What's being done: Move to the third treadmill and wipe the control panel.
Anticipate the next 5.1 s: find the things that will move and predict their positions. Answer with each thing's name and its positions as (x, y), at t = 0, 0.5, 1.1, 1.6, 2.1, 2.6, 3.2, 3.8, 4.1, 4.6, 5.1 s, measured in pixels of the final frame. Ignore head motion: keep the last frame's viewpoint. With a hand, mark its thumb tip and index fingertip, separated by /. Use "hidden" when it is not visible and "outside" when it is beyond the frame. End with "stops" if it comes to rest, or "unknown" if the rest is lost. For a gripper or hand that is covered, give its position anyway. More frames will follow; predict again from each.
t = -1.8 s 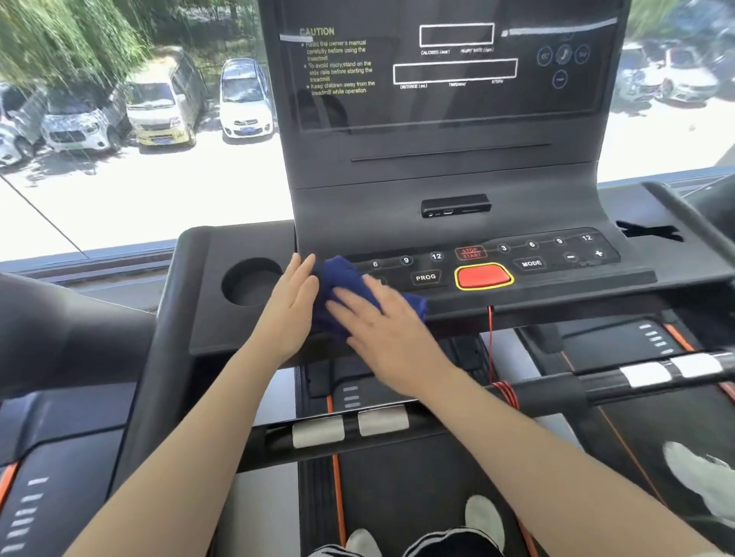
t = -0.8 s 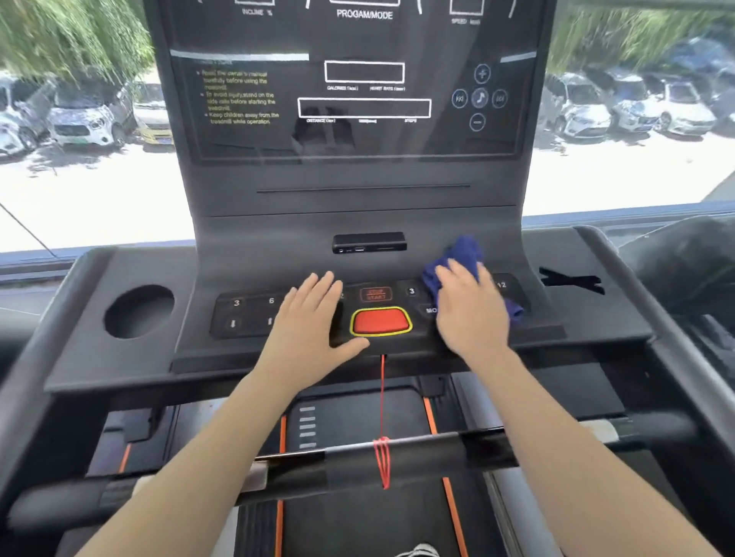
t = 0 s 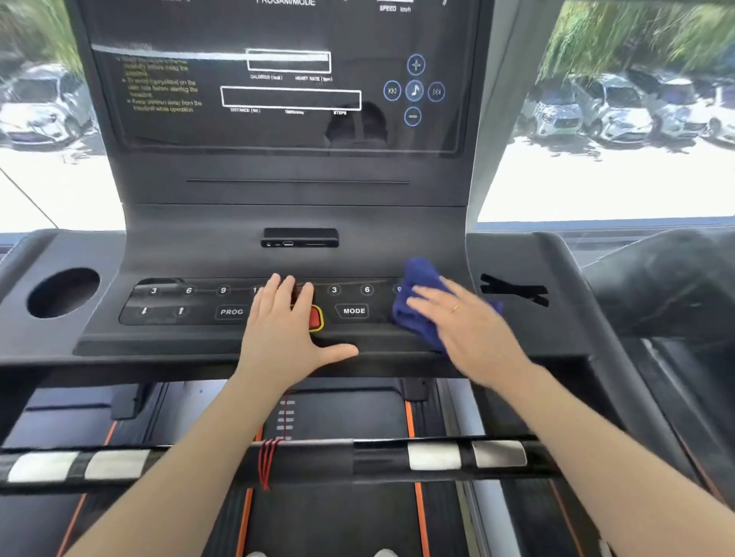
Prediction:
dark blue towel: (434, 303) (449, 295) (380, 319) (343, 341) (442, 342) (361, 290) (446, 294) (425, 241) (359, 226) (416, 180) (276, 181)
left hand: (358, 345)/(305, 287) (370, 336)/(306, 292) (356, 357)/(310, 280) (311, 369)/(310, 279) (314, 369)/(310, 280) (321, 369)/(308, 281) (350, 355)/(310, 279) (329, 303)/(301, 285) (297, 263)/(277, 226) (257, 213)/(243, 188) (199, 206)/(205, 193)
right hand: (444, 322)/(417, 306) (459, 301)/(429, 301) (359, 360)/(350, 317) (361, 359)/(323, 361) (452, 351)/(409, 351) (327, 310)/(334, 287) (430, 301)/(426, 283) (402, 263)/(401, 228) (354, 259)/(334, 222) (405, 208)/(391, 172) (272, 203)/(247, 176)

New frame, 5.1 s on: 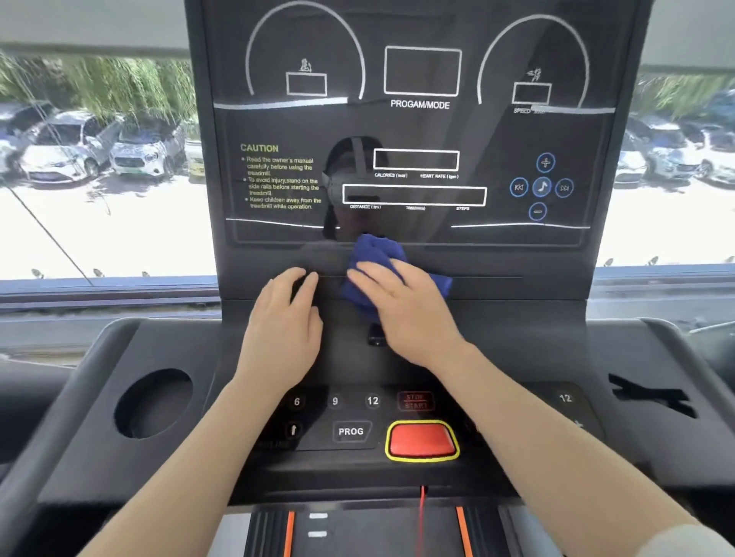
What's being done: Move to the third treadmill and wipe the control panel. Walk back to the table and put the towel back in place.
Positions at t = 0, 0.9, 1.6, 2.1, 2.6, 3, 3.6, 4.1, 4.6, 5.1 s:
dark blue towel: (388, 276) (324, 299) (538, 301) (543, 182) (527, 157) (325, 193) (307, 161) (237, 275) outside hidden
left hand: (313, 308)/(308, 286) (255, 314)/(260, 264) (428, 306)/(423, 269) (444, 299)/(427, 266) (368, 236)/(342, 199) (223, 270)/(231, 255) (192, 231)/(214, 220) (184, 272)/(209, 272) outside unknown
right hand: (384, 299)/(355, 270) (311, 336)/(293, 307) (533, 326)/(518, 291) (513, 218)/(512, 174) (487, 177)/(509, 130) (314, 235)/(296, 187) (308, 197)/(280, 146) (247, 290)/(204, 289) outside unknown

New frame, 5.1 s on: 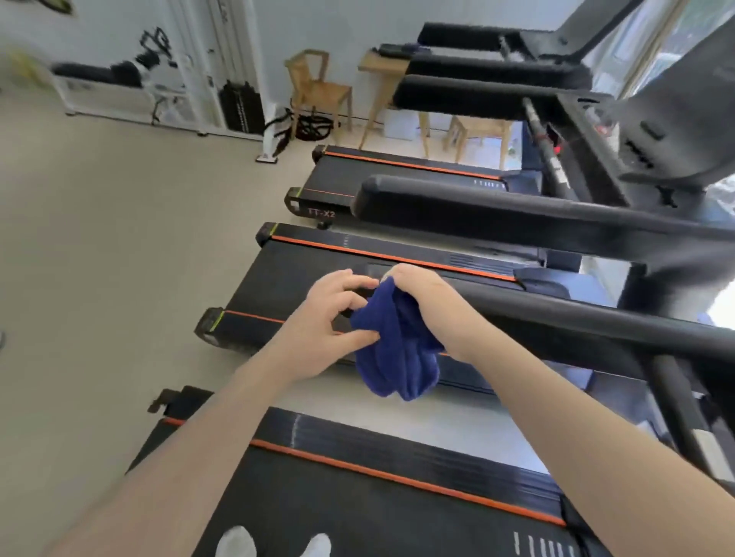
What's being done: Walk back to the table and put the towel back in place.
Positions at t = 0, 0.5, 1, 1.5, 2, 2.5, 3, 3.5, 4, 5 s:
dark blue towel: (397, 340) (73, 284) outside (37, 213) (96, 150) (170, 98) (226, 70) (278, 51) (314, 44) (391, 51)
left hand: (378, 333)/(380, 320) (59, 262)/(45, 253) outside (26, 202)/(26, 203) (92, 139)/(97, 140) (169, 96)/(176, 90) (221, 62)/(219, 64) (278, 43)/(278, 46) (316, 42)/(320, 40) (389, 48)/(389, 49)
right hand: (384, 275)/(382, 296) (67, 269)/(73, 261) outside (46, 204)/(44, 204) (100, 141)/(98, 140) (170, 95)/(170, 89) (240, 66)/(238, 65) (283, 48)/(284, 49) (319, 42)/(319, 41) (398, 48)/(397, 48)

